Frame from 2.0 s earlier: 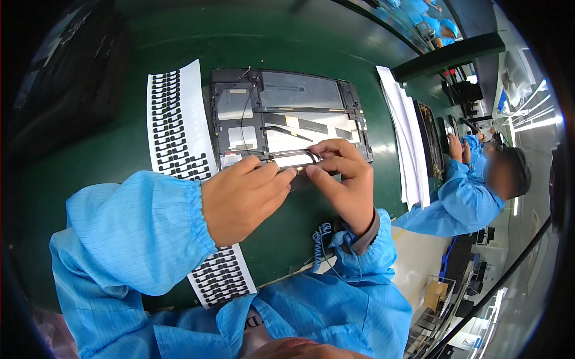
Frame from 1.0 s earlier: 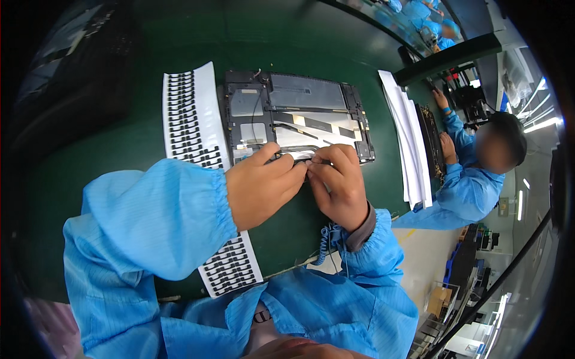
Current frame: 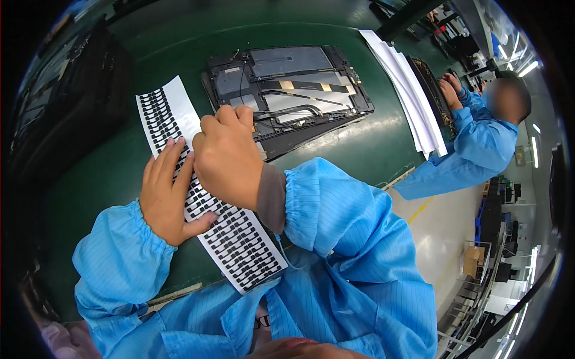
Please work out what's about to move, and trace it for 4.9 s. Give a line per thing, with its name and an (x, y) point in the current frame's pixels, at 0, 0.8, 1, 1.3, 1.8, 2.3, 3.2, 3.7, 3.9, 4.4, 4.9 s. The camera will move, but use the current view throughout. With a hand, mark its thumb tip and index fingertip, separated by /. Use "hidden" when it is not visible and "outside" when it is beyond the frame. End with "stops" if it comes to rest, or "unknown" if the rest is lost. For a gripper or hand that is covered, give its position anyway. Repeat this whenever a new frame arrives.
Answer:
left hand: (205, 215)/(191, 155) (300, 164)/(325, 126) (303, 158)/(324, 131) (312, 150)/(322, 132) (312, 151)/(323, 132) (312, 161)/(336, 134) (325, 156)/(330, 141) (325, 151)/(335, 137) (321, 152)/(338, 132) (257, 166)/(278, 120) (224, 157)/(212, 103)
right hand: (200, 155)/(206, 152) (371, 116)/(369, 113) (355, 124)/(354, 123) (354, 124)/(353, 121) (354, 125)/(353, 122) (353, 125)/(352, 121) (352, 131)/(353, 122) (351, 122)/(360, 120) (347, 121)/(353, 116) (343, 122)/(354, 114) (349, 91)/(351, 92)

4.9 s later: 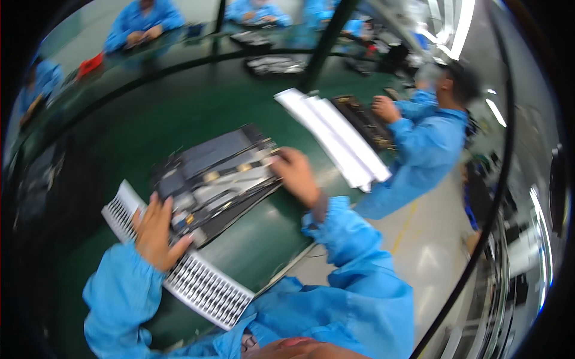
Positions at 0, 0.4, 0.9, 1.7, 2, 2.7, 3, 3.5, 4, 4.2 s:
stack of black tablet housings with silver panels: (218, 180) (189, 153) (40, 150) (37, 189) (39, 186) (36, 195) stops
stack of black tablet housings with silver panels: (275, 65) (275, 65) (275, 65) (275, 65) (275, 65) (275, 65) (275, 65) (275, 65) (223, 76) (214, 77)
white sheet of black stickers: (171, 265) (171, 265) (171, 265) (171, 265) (171, 265) (171, 265) (167, 250) (110, 203) stops
left hand: (181, 243)/(161, 203) (150, 234)/(118, 181) unknown
right hand: (268, 159)/(273, 157) (259, 138)/(256, 130) (110, 115)/(112, 103) (57, 189)/(69, 158) (62, 178)/(64, 171) (151, 88)/(153, 97) (234, 94)/(237, 96) (241, 89)/(252, 86) (239, 86)/(255, 84) (241, 80)/(258, 81)

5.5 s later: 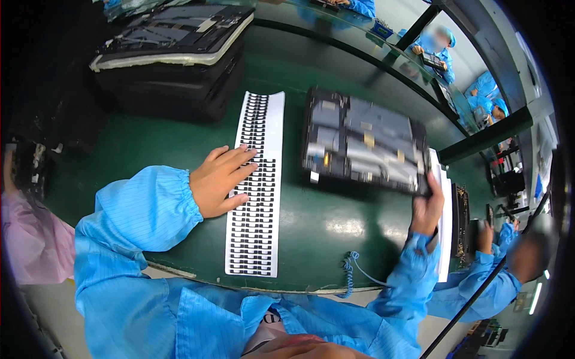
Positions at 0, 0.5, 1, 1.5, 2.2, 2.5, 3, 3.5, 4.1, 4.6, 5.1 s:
stack of black tablet housings with silver panels: (367, 142) (355, 187) (344, 185) stops
white sheet of black stickers: (255, 184) (265, 193) (263, 187) stops
left hand: (242, 199)/(254, 166) (253, 220)/(267, 180) (259, 226)/(278, 194) (255, 223)/(275, 195) (290, 234)/(307, 230) (293, 234)/(304, 228) (292, 233)/(303, 229) (309, 242)/(327, 235) stops
right hand: (429, 172)/(425, 162) (406, 215)/(409, 211) (295, 183)/(293, 176) (313, 170)/(315, 166) (356, 235)/(356, 233) (352, 233)/(353, 231) (351, 235)/(353, 231) (356, 231)/(359, 232) (349, 241)/(351, 232) (352, 241)/(352, 232) (346, 244)/(348, 236)

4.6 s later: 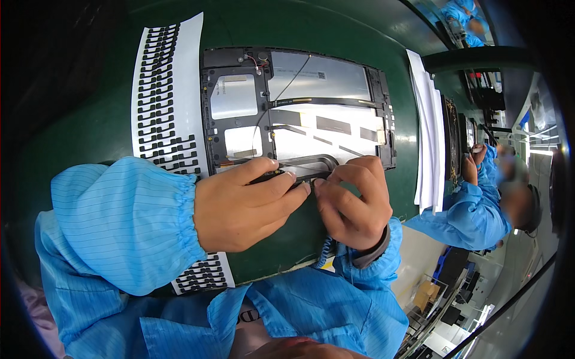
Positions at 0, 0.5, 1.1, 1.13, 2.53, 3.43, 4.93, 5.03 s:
left hand: (265, 213)/(283, 197) (266, 210)/(286, 193) (171, 176)/(168, 124) (174, 177)/(170, 123) (245, 214)/(301, 182) unknown
right hand: (326, 193)/(324, 186) (319, 198)/(319, 190) (284, 187)/(274, 174) (259, 182)/(247, 170) (411, 179)/(410, 176) unknown

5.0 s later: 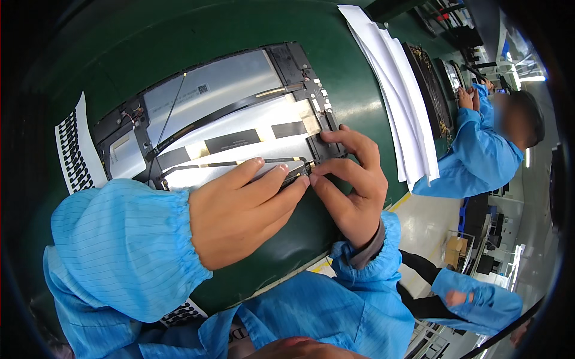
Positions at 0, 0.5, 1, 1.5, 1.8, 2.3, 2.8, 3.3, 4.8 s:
stack of black tablet housings with silver panels: (220, 124) (220, 124) (203, 120) (222, 113) (181, 129) hidden hidden hidden hidden
left hand: (261, 221)/(288, 195) (230, 218)/(254, 200) (249, 218)/(283, 190) (186, 226)/(149, 169) (160, 265)/(87, 214) unknown
right hand: (318, 180)/(320, 170) (317, 170)/(320, 153) (302, 153)/(313, 134) (324, 100)/(332, 90) (361, 107)/(352, 102) unknown

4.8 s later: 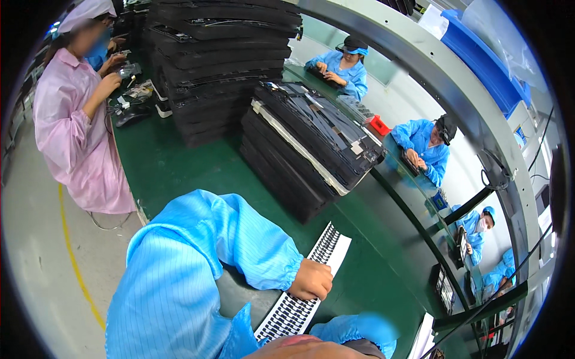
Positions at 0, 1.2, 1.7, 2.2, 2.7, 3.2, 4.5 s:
left hand: (315, 297)/(321, 300) (315, 296)/(320, 299) (308, 305)/(331, 294) (308, 303)/(332, 293) (299, 299)/(323, 290) (303, 299)/(327, 289) unknown

